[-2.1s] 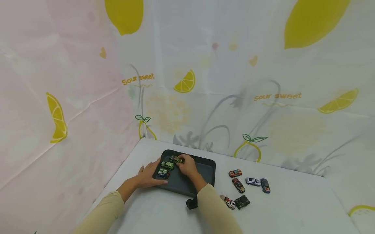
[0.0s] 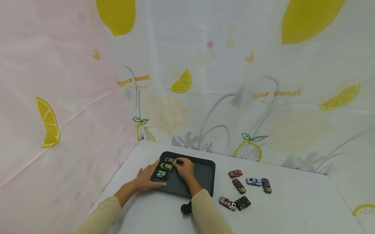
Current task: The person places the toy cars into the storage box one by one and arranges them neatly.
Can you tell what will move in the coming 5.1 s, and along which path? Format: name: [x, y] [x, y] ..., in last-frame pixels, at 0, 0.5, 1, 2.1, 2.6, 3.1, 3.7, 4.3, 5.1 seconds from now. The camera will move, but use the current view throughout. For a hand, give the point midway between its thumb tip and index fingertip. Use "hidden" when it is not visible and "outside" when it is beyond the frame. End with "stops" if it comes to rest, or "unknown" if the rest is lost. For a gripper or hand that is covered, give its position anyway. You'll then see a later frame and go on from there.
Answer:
right hand: [171, 162] [171, 162] [170, 162] [190, 154] [211, 156] [230, 160] [246, 168] [244, 179] [237, 196]

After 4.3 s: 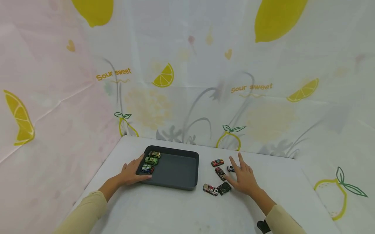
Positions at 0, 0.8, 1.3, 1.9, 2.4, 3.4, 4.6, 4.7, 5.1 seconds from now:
dark camouflage toy vehicle: [224, 189] [224, 189] [223, 189] [226, 187] [225, 188] [226, 183] [206, 168] [204, 167] [194, 167]
right hand: [225, 167] [219, 183] [219, 189] [221, 189] [222, 188] [222, 185] [202, 169] [199, 168] [189, 168]

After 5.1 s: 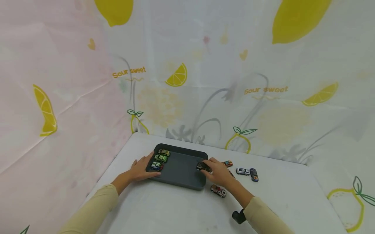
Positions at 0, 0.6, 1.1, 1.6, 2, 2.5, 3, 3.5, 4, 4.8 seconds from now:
dark camouflage toy vehicle: [203, 167] [201, 166] [199, 167] [196, 167] [195, 167] [183, 169] [176, 169] stops
right hand: [198, 168] [196, 167] [194, 167] [191, 168] [189, 168] [178, 170] [170, 169] stops

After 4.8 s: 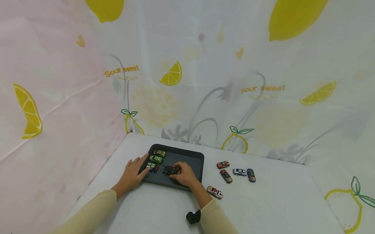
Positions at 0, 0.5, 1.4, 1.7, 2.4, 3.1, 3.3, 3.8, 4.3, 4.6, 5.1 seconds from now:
right hand: [167, 173] [167, 172] [167, 173] [168, 173] [168, 172] [168, 172] [168, 172] [167, 171] [172, 159] [176, 155] [193, 156]

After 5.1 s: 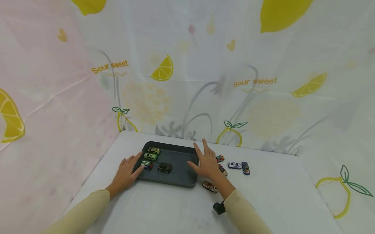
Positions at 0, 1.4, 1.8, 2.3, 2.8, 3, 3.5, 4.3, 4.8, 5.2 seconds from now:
right hand: [188, 153] [238, 162] [243, 165] [245, 168] stops

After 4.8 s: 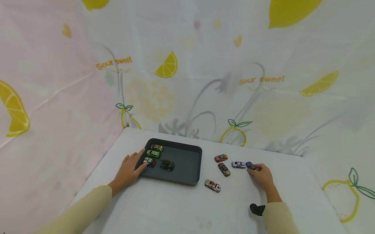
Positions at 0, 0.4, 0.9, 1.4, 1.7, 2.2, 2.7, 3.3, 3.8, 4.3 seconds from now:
dark blue and orange toy car: [251, 166] [251, 167] [251, 166] [251, 166] [252, 166] [248, 158] [228, 152] [220, 155] [217, 153] [214, 153]
right hand: [249, 169] [249, 169] [249, 169] [249, 169] [250, 168] [245, 160] [225, 154] [216, 157] [211, 155] [208, 155]

